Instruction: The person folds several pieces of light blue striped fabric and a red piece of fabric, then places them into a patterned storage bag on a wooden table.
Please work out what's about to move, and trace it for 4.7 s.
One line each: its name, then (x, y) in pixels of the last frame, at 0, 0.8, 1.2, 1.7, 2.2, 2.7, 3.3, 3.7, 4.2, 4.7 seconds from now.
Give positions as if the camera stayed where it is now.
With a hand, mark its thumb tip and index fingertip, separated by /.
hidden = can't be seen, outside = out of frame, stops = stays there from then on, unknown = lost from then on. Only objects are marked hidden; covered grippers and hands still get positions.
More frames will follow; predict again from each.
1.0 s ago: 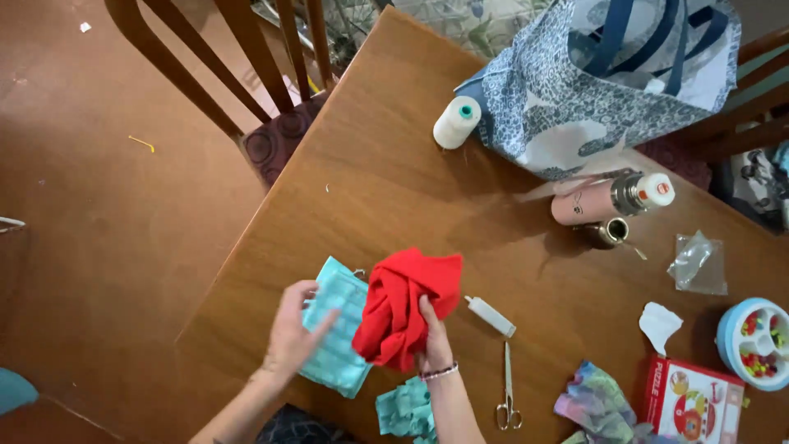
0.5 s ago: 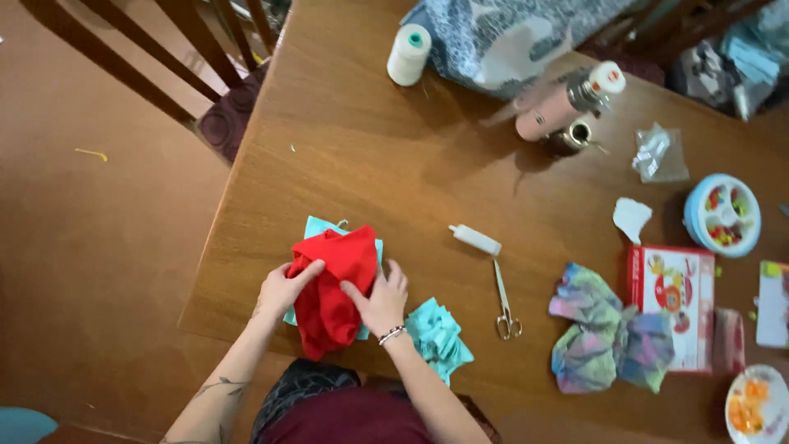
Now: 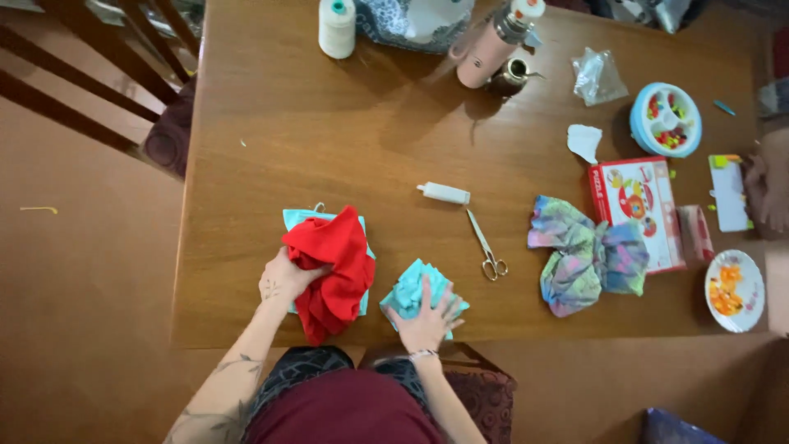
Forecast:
red fabric: (333, 271) (412, 280) (445, 247) outside outside outside outside outside outside outside
folded light blue striped fabric: (302, 224) (496, 255) (550, 261) (499, 16) outside outside hidden hidden hidden hidden
bunch of light blue fabric pieces: (422, 296) (465, 333) (479, 300) (578, 42) outside outside hidden hidden hidden hidden
blue patterned storage bag: (413, 22) (413, 22) (413, 22) (413, 22) outside outside outside outside outside outside
left hand: (333, 269)/(294, 256) (387, 285)/(388, 257) (440, 252)/(425, 222) outside outside outside outside outside outside outside
right hand: (391, 307)/(426, 276) (444, 288)/(447, 284) (453, 292)/(448, 272) (520, 68)/(538, 38) outside outside outside outside outside outside

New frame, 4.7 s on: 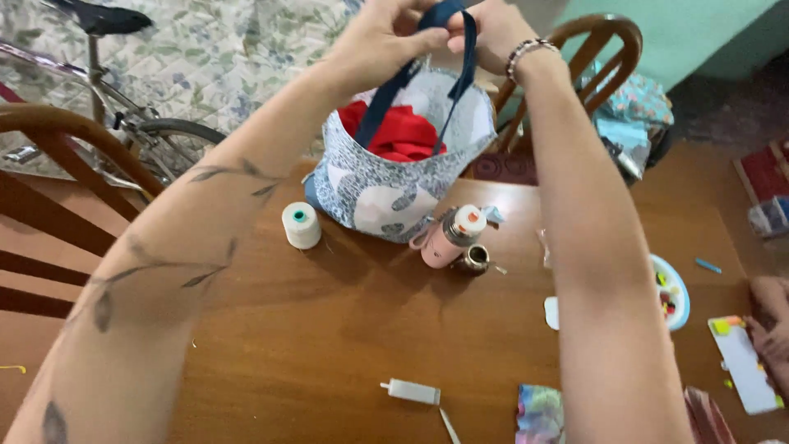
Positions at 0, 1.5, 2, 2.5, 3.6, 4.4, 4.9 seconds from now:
left hand: (445, 38)/(438, 23) (354, 355)/(357, 340) unknown
right hand: (447, 45)/(464, 42) (460, 260)/(471, 229) (409, 96)/(407, 85) (413, 126)/(413, 122) (371, 125)/(372, 116) (428, 141)/(421, 125) (425, 441)/(417, 439)

